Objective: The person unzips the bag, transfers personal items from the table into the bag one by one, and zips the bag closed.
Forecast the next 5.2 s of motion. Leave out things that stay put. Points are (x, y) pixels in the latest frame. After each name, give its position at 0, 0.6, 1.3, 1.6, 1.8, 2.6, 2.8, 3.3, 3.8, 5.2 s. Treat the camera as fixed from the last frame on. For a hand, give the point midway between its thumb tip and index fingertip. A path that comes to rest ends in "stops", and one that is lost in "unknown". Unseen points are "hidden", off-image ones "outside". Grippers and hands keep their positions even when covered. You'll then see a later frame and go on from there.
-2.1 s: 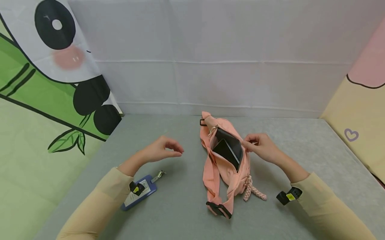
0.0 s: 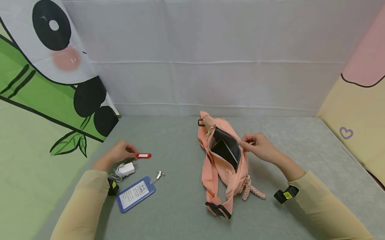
pink waist bag: (225, 160) (226, 158) (225, 158) (225, 158) (225, 158) (225, 159) (225, 158) (224, 159) (225, 158) (230, 151)
key with red tag: (143, 155) (147, 151) (171, 150) (182, 154) (189, 154) (212, 140) (219, 140) (221, 147) (218, 148) (222, 144)
left hand: (132, 156) (141, 146) (163, 145) (174, 148) (182, 148) (205, 134) (211, 133) (215, 140) (215, 146) (215, 146)
right hand: (234, 146) (234, 144) (233, 144) (233, 145) (233, 144) (233, 145) (233, 145) (232, 145) (232, 143) (236, 138)

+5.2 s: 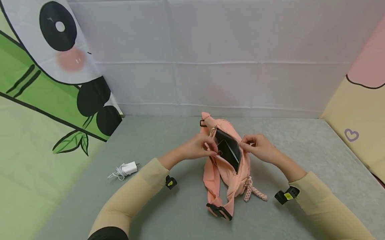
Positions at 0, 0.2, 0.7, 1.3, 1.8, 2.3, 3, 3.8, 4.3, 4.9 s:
blue ID badge holder: (122, 205) (122, 205) (122, 205) (122, 205) (122, 205) (122, 205) (143, 187) (144, 184) (148, 174) (169, 156)
left hand: (211, 154) (206, 156) (182, 166) (154, 169) (143, 172) (149, 179) (148, 182) (149, 179) (150, 175) (168, 159)

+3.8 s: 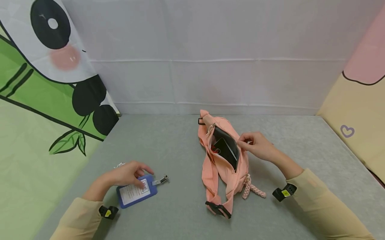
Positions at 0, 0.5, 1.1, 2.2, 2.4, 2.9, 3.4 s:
blue ID badge holder: (137, 191) (141, 183) (161, 166) (199, 142) (204, 140) (215, 142) (213, 144)
left hand: (145, 181) (146, 177) (164, 161) (202, 139) (208, 139) (218, 143) (214, 145)

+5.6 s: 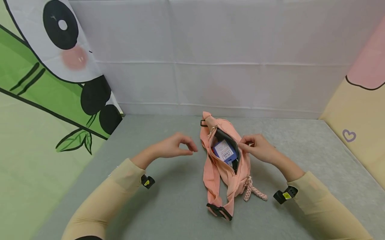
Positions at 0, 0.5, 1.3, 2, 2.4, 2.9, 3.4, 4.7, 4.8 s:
pink waist bag: (227, 161) (226, 161) (223, 165) (215, 169) (216, 169) (222, 166) (225, 161) (219, 167) (219, 167)
white charger with cable: (121, 170) (121, 170) (121, 170) (106, 172) (107, 172) (122, 170) (147, 159) (176, 153) (178, 152)
left hand: (190, 153) (168, 161) (134, 168) (117, 169) (119, 169) (126, 168) (147, 160) (181, 153) (184, 152)
right hand: (233, 148) (233, 148) (230, 152) (223, 156) (223, 156) (229, 153) (232, 148) (227, 154) (226, 154)

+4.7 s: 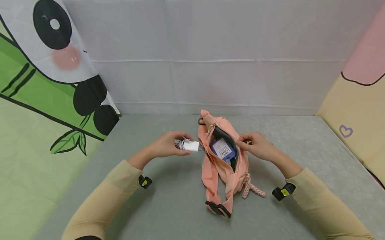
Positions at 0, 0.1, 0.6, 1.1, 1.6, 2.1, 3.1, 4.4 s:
white charger with cable: (188, 145) (191, 144) (205, 142) (218, 144) (223, 147) (224, 148) (221, 158) (225, 153)
left hand: (187, 148) (190, 146) (202, 143) (214, 145) (219, 147) (221, 149) (211, 152) (212, 139)

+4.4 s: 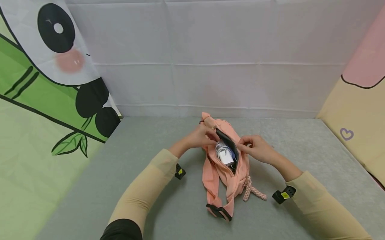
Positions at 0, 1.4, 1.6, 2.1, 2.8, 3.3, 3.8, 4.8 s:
left hand: (212, 141) (206, 121) (209, 117) stops
right hand: (231, 148) (232, 149) (232, 150) (234, 150) (221, 132) (213, 128) (213, 130) (216, 128)

